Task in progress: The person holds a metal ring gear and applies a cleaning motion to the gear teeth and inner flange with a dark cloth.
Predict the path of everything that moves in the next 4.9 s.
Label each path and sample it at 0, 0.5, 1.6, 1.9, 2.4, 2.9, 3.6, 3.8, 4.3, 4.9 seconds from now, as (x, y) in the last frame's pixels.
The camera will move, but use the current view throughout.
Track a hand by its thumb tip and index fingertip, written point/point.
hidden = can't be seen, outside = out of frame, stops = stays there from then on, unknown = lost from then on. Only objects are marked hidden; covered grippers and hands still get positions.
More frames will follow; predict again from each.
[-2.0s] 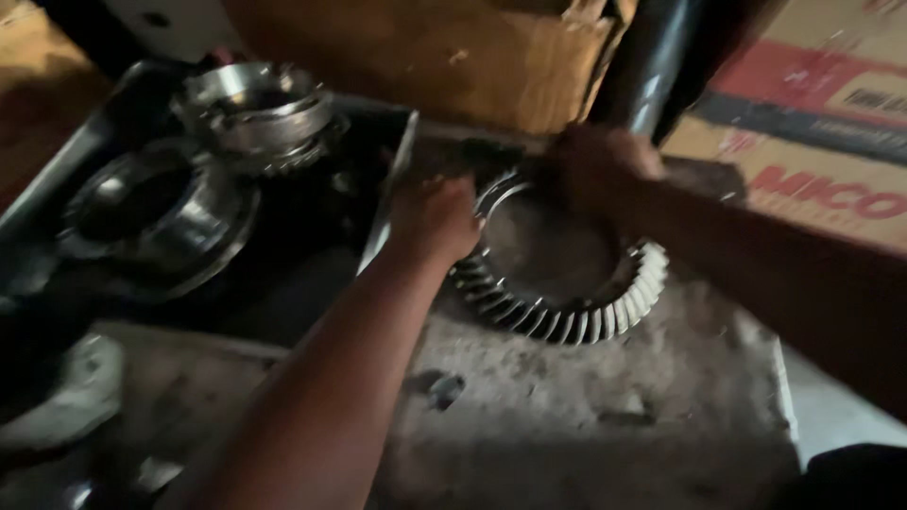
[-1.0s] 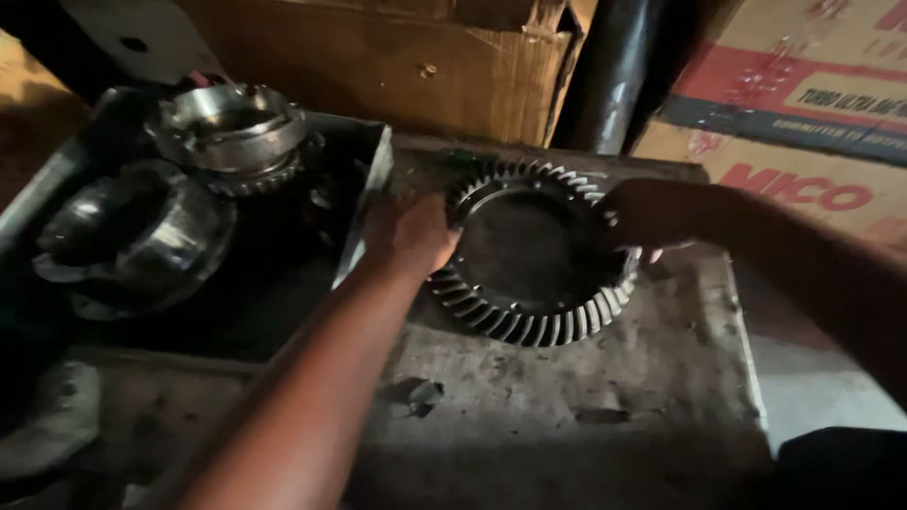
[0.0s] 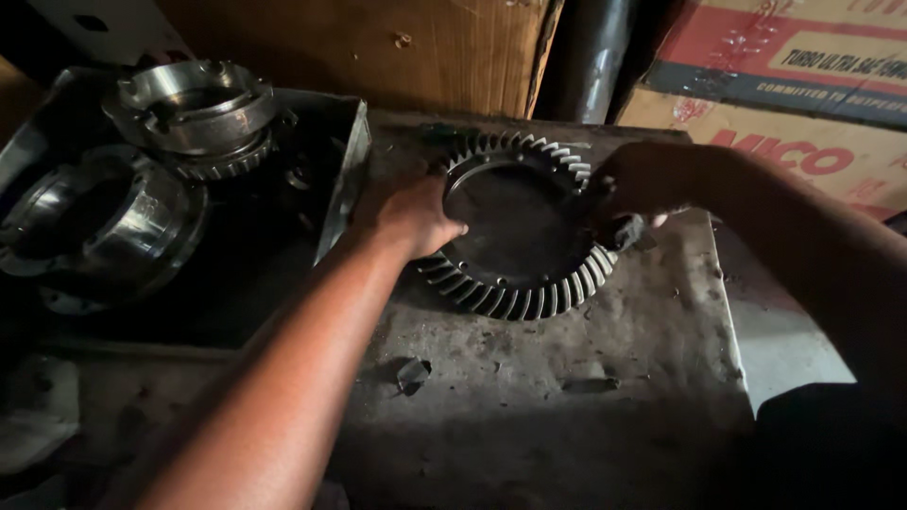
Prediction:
dark cloth: (607, 213) (601, 166) (587, 164) (606, 191) (595, 171) (609, 216) (508, 131) (522, 153) (552, 129) (609, 171)
left hand: (463, 231)/(444, 187) (466, 236)/(442, 183) (465, 226)/(436, 183) (466, 225)/(439, 175) (463, 224)/(441, 182) (468, 221)/(445, 172) (512, 169)/(486, 114) (501, 179)/(487, 125) (511, 145)/(499, 140) (556, 338)/(523, 295)
right hand: (592, 201)/(591, 190) (590, 171)/(594, 163) (579, 170)/(598, 159) (594, 181)/(607, 179) (593, 167)/(603, 156) (584, 207)/(590, 188) (530, 113)/(512, 119) (551, 110)/(527, 124) (543, 143)/(534, 128) (595, 187)/(610, 170)

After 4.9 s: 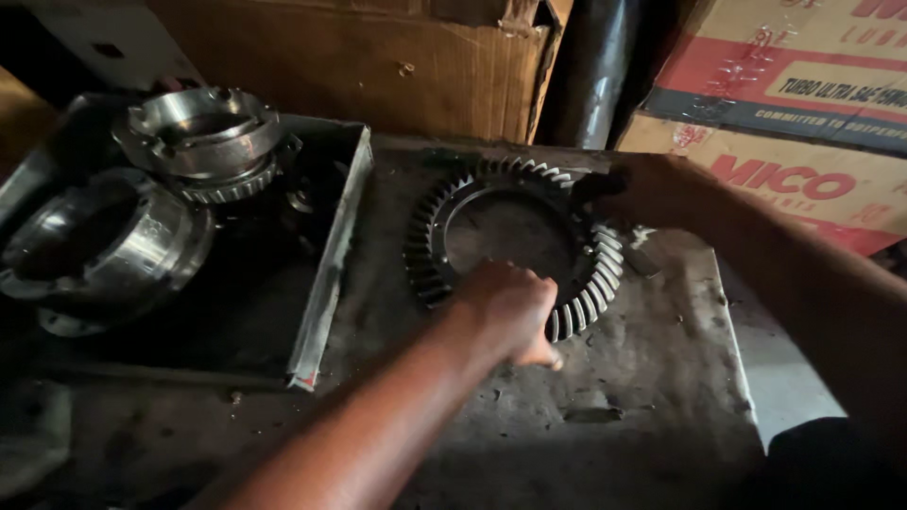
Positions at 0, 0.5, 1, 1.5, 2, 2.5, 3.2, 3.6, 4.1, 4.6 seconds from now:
dark cloth: (601, 195) (586, 206) (584, 206) (551, 309) (542, 312) (545, 305) (533, 174) (491, 171) (452, 147) (352, 182)
left hand: (550, 360)/(517, 317) (558, 339)/(532, 302) (559, 296)/(519, 287) (497, 252)/(489, 237) (505, 251)/(488, 241) (506, 252)/(487, 235) (533, 209)/(503, 193) (478, 159)/(485, 163) (442, 139)/(427, 125) (397, 224)/(388, 210)
right hand: (587, 211)/(602, 194) (569, 218)/(586, 194) (565, 216)/(573, 190) (550, 325)/(540, 289) (558, 346)/(535, 297) (556, 325)/(537, 291) (533, 183)/(539, 140) (497, 216)/(493, 136) (532, 159)/(520, 127) (577, 194)/(594, 149)

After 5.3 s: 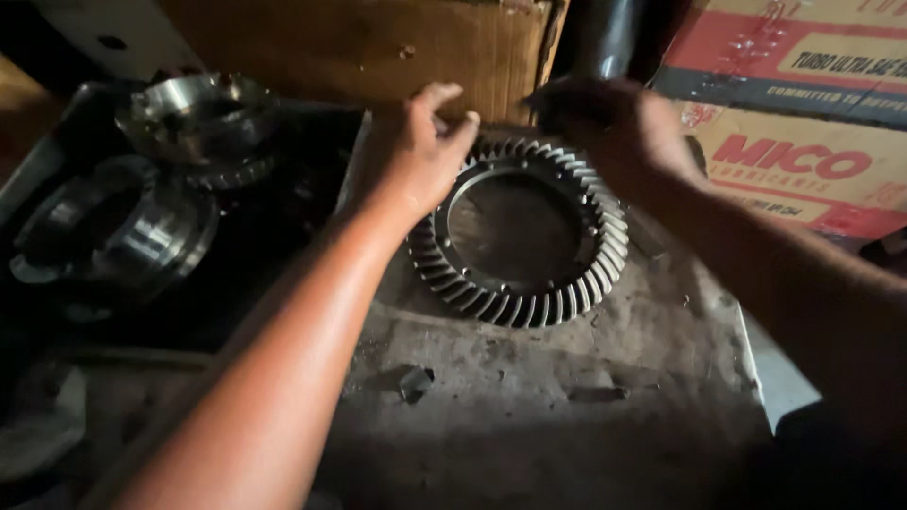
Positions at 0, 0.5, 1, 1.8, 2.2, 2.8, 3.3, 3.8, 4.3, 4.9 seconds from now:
dark cloth: (560, 106) (598, 149) (584, 145) (567, 151) (589, 146) (580, 147) (586, 147) (577, 148) (587, 158) (600, 174)
left hand: (465, 127)/(443, 101) (437, 204)/(400, 152) (468, 217)/(430, 186) (460, 215)/(426, 183) (459, 216)/(430, 165) (456, 216)/(423, 160) (456, 215)/(424, 165) stops
right hand: (556, 116)/(542, 94) (598, 155)/(605, 150) (575, 166)/(585, 142) (567, 163)/(579, 158) (561, 161)/(579, 151) (562, 169)/(570, 151) (577, 155)/(586, 148) (562, 168)/(578, 153) (569, 175)/(579, 156) (593, 170)/(607, 168)

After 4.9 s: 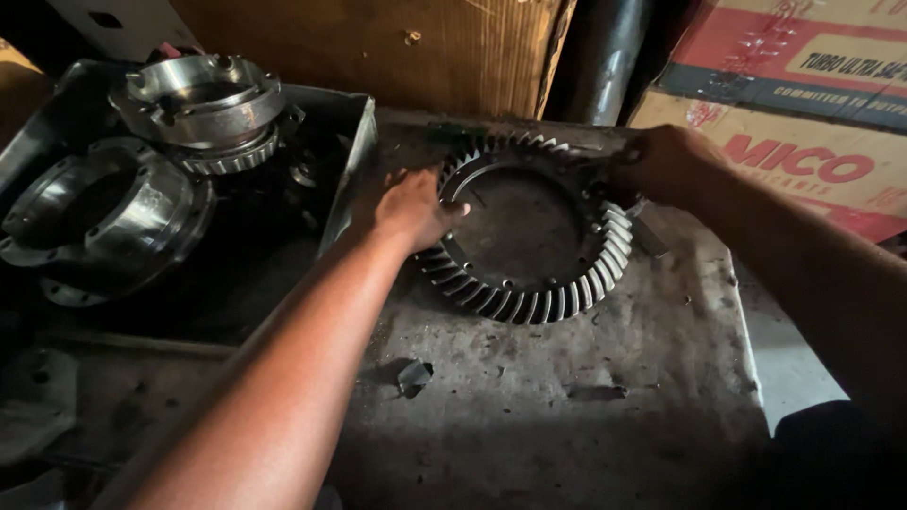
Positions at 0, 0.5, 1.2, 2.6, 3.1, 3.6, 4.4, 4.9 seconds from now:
dark cloth: (612, 178) (613, 171) (610, 184) (582, 182) (603, 177) (600, 176) (597, 176) (522, 128)
left hand: (468, 210)/(434, 170) (464, 213)/(433, 170) (466, 209)/(430, 174) (463, 213)/(433, 181) (465, 210)/(431, 180) (467, 215)/(434, 181) (471, 212)/(436, 186) (509, 155)/(498, 92)
right hand: (606, 175)/(619, 173) (598, 172)/(618, 164) (591, 187)/(607, 170) (571, 186)/(575, 178) (587, 169)/(614, 160) (583, 172)/(599, 160) (585, 176)/(610, 169) (545, 99)/(531, 104)

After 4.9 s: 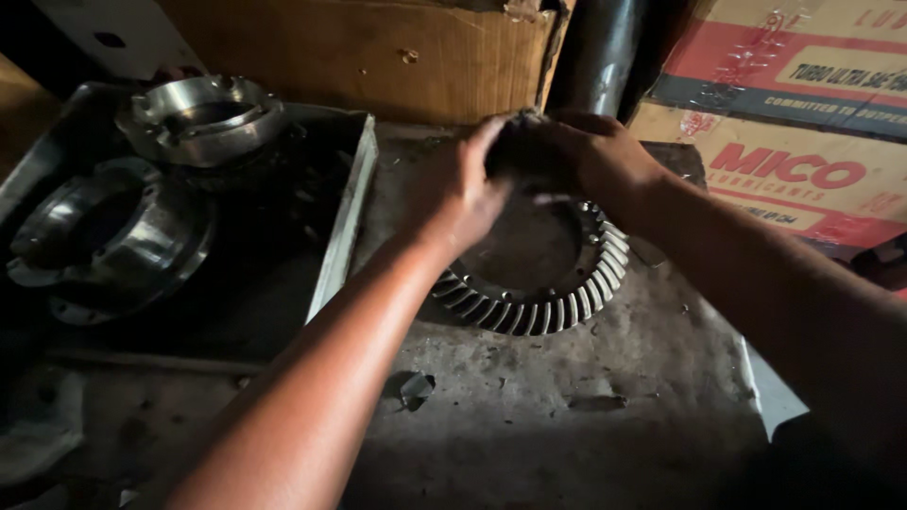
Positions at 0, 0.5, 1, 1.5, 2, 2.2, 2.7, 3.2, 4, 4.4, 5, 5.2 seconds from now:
dark cloth: (522, 149) (445, 195) (450, 197) (452, 195) (443, 195) (446, 194) (452, 192) (449, 193) (453, 193) (471, 158) (623, 111) (619, 122)
left hand: (510, 175)/(498, 115) (456, 210)/(428, 197) (465, 210)/(436, 181) (455, 213)/(436, 177) (448, 214)/(433, 174) (443, 216)/(428, 181) (438, 213)/(436, 178) (454, 214)/(434, 175) (445, 215)/(441, 182) (484, 172)/(459, 145) (571, 358)/(541, 295) (575, 340)/(554, 273)
right hand: (544, 122)/(531, 125) (581, 141)/(586, 133) (568, 216)/(591, 169) (570, 221)/(592, 167) (572, 222)/(592, 167) (571, 221)/(593, 166) (575, 223)/(592, 164) (575, 222)/(593, 166) (575, 221)/(592, 166) (553, 192)/(573, 139) (623, 124)/(614, 120) (614, 124)/(604, 125)

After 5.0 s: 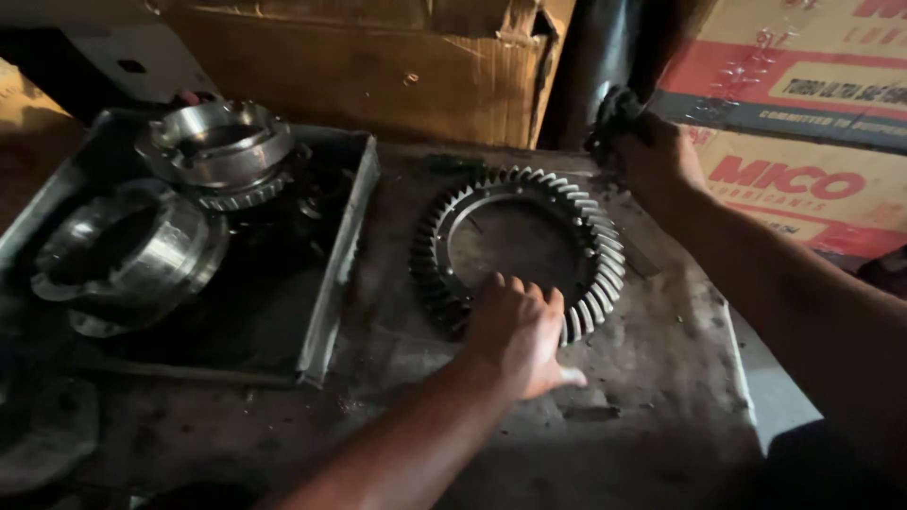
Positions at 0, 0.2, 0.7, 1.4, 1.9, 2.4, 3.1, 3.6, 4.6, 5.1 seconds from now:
metal ring gear: (517, 256) (522, 255) (544, 166) (478, 219) (482, 199) (497, 206) (495, 219) (480, 235) (494, 254) (491, 260)
dark cloth: (615, 125) (611, 135) (729, 26) (472, 78) (489, 105) (521, 97) (565, 157) (508, 123) (434, 143) (456, 157)
left hand: (567, 366)/(538, 304) (571, 349)/(550, 283) (552, 108)/(528, 152) (406, 118)/(429, 135) (407, 87)/(381, 90) (441, 111)/(415, 120) (440, 110)/(420, 138) (419, 129)/(411, 131) (429, 140)/(412, 145) (425, 145)/(429, 170)
right hand: (616, 137)/(606, 133) (606, 137)/(597, 138) (723, 27)/(737, 21) (476, 120)/(481, 63) (470, 110)/(472, 79) (509, 96)/(517, 72) (582, 107)/(567, 135) (499, 83)/(507, 113) (446, 140)/(442, 119) (458, 138)/(472, 125)

